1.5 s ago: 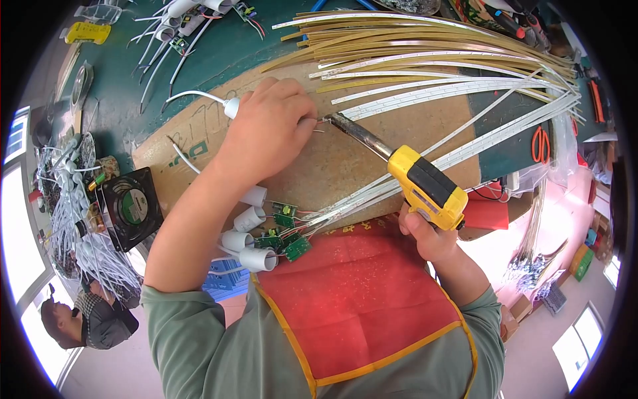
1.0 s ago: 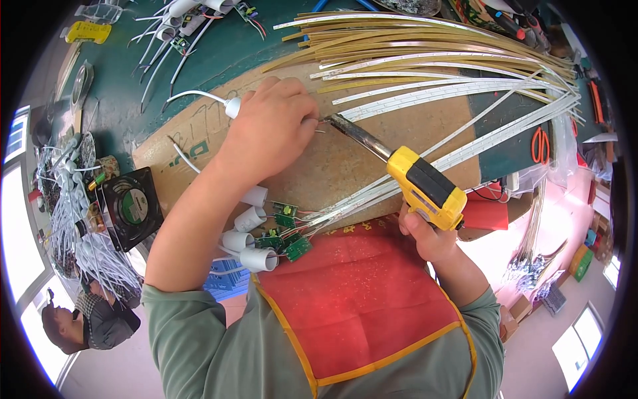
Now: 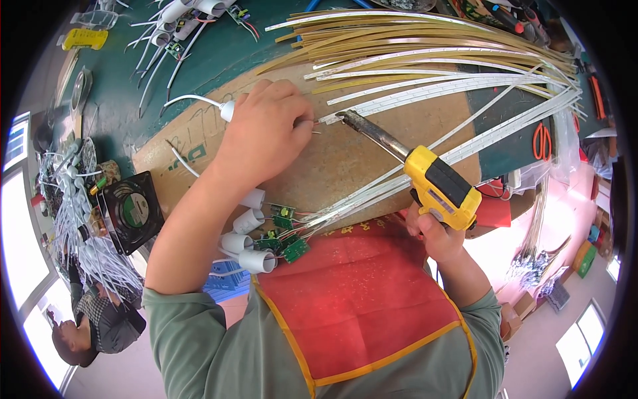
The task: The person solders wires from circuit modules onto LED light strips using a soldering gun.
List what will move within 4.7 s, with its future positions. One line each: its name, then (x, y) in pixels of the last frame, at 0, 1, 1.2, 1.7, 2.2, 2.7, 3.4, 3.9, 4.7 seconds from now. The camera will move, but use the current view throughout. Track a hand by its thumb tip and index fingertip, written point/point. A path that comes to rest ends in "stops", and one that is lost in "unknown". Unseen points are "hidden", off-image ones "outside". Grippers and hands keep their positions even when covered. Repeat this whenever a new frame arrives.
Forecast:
yellow soldering gun: (429, 175) (415, 175) (416, 175) (417, 176) (416, 176) (425, 174) (416, 158) (424, 151) (429, 148)
right hand: (415, 220)/(415, 199) (405, 219)/(409, 191) (404, 219)/(408, 190) (409, 218)/(413, 185) (404, 217)/(407, 198) (411, 217)/(411, 199) (402, 196)/(406, 182) (409, 187)/(412, 176) (414, 185)/(412, 178)

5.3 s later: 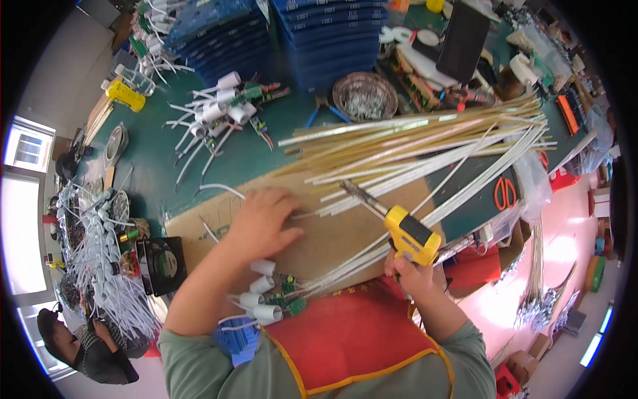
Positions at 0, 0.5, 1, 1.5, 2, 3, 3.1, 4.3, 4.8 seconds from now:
yellow soldering gun: (404, 227) (406, 230) (427, 235) (420, 226) (418, 227) (394, 268) stops
circuit module with white socket and cable: (242, 198) (274, 212) (299, 281) (286, 284) stops
circuit module with white socket and cable: hidden hidden hidden hidden (244, 162) (265, 217) (264, 219) stops
white LED strip: (424, 170) (416, 170) (418, 211) (406, 213) stops
left hand: (295, 230)/(297, 210) (269, 221)/(278, 207) (293, 295)/(298, 277) (252, 158)/(259, 146) (265, 168)/(266, 159) (308, 237)/(319, 228) stops
right hand: (391, 260)/(391, 242) (393, 263)/(393, 238) (415, 273)/(405, 233) (408, 264)/(402, 228) (404, 262)/(399, 232) (388, 297)/(389, 286) (390, 295)/(391, 285) (391, 294)/(389, 276) (389, 294)/(389, 283)

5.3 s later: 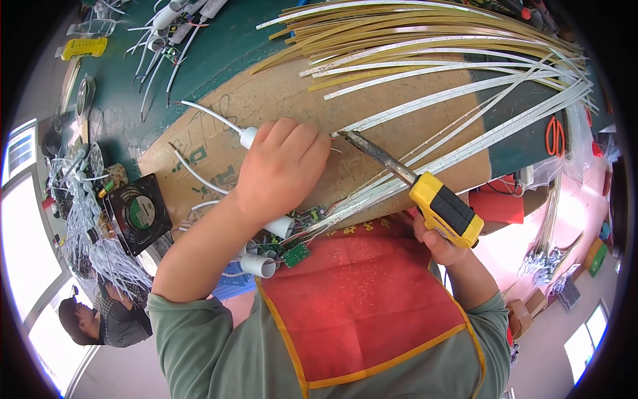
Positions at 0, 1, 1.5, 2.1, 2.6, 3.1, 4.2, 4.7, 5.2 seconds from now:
yellow soldering gun: (433, 199) (430, 199) (431, 199) (431, 201) (429, 201) (443, 198) (439, 202) (446, 202) (450, 203)
right hand: (420, 241)/(423, 194) (420, 234)/(419, 213) (421, 236)/(420, 200) (419, 234)/(419, 220) (415, 234)/(418, 226) (426, 234)/(427, 228) (420, 237)/(423, 234) (426, 244)/(430, 230) (425, 253)/(429, 213)

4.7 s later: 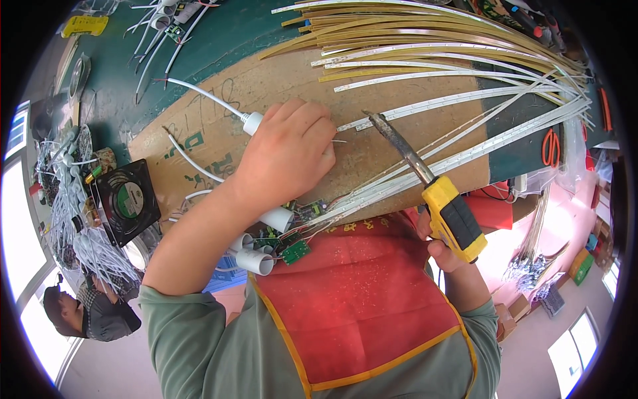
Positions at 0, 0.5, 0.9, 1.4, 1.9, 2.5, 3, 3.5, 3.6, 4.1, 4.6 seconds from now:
yellow soldering gun: (445, 203) (448, 205) (447, 204) (445, 204) (433, 208) (432, 207) (432, 207) (444, 209) (454, 209) (477, 180) (476, 180)
right hand: (424, 244)/(427, 231) (422, 253)/(426, 213) unknown

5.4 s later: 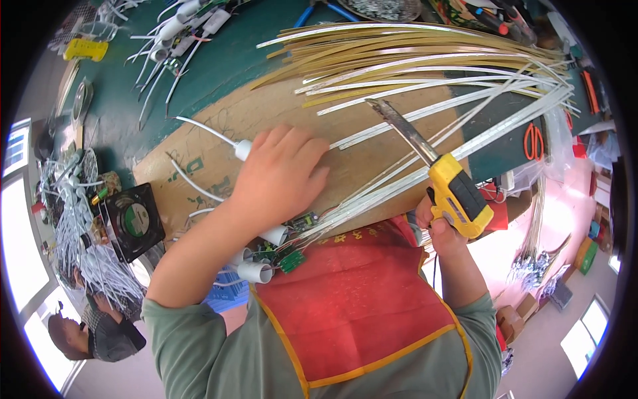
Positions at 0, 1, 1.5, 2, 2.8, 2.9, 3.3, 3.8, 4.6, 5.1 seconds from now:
yellow soldering gun: (452, 182) (443, 191) (442, 173) (452, 173) (446, 168) (448, 168) (445, 167) stops
circuit module with white socket and cable: (244, 150) (219, 199) (217, 190) (238, 191) (238, 191) (238, 191) (238, 191) (219, 177) (255, 192) (283, 204)
circuit module with white socket and cable: hidden hidden hidden hidden hidden hidden (231, 84) (239, 135) (239, 135) (225, 127)
white LED strip: (441, 105) (467, 144) (447, 140) (434, 138) (440, 118) (440, 118) (440, 118) (429, 129) (438, 136) (438, 136)
white LED strip: hidden hidden hidden hidden (424, 90) (424, 90) (424, 90) (424, 90) (424, 90) (422, 105)
left hand: (316, 169)/(320, 149) (284, 231)/(294, 213) (295, 234)/(296, 211) (329, 167)/(325, 160) (179, 89)/(174, 77) (182, 86)/(180, 75) (248, 134)/(252, 125) (299, 190)/(298, 179) (315, 199)/(315, 175) (300, 151)/(298, 137)
right hand: (429, 225)/(424, 213) (420, 229)/(419, 213) (423, 223)/(416, 171) (435, 219)/(427, 166) (434, 212)/(421, 173) (434, 212)/(422, 173) (432, 216)/(419, 167) (428, 219)/(418, 165) (423, 215)/(415, 165) (425, 214)/(418, 177)

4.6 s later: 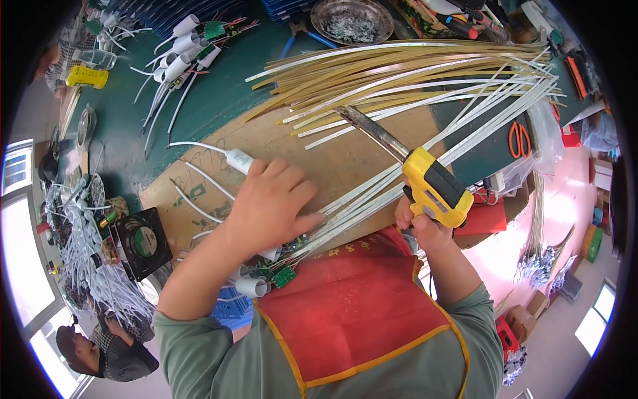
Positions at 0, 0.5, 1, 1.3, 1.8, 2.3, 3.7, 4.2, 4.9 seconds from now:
yellow soldering gun: (428, 177) (429, 178) (432, 177) (434, 177) (430, 187) (397, 230) (393, 226) (399, 227) (406, 227)
circuit module with white socket and cable: (256, 213) (281, 223) stops
circuit module with white socket and cable: (239, 161) (226, 154) (224, 148) (225, 152) (230, 162) (230, 165) stops
white LED strip: (409, 106) (408, 120) (400, 136) stops
left hand: (311, 217)/(310, 195) (296, 173)/(293, 160) (273, 198)/(271, 178) (278, 192)/(277, 185) (284, 197)/(290, 188) (284, 199)/(292, 187) (288, 192)/(288, 186) stops
right hand: (413, 225)/(405, 178) (415, 224)/(407, 190) (418, 228)/(408, 176) (422, 227)/(410, 174) (410, 234)/(405, 209) (386, 272)/(386, 231) (386, 265)/(383, 233) (391, 262)/(387, 244) (396, 261)/(393, 246)

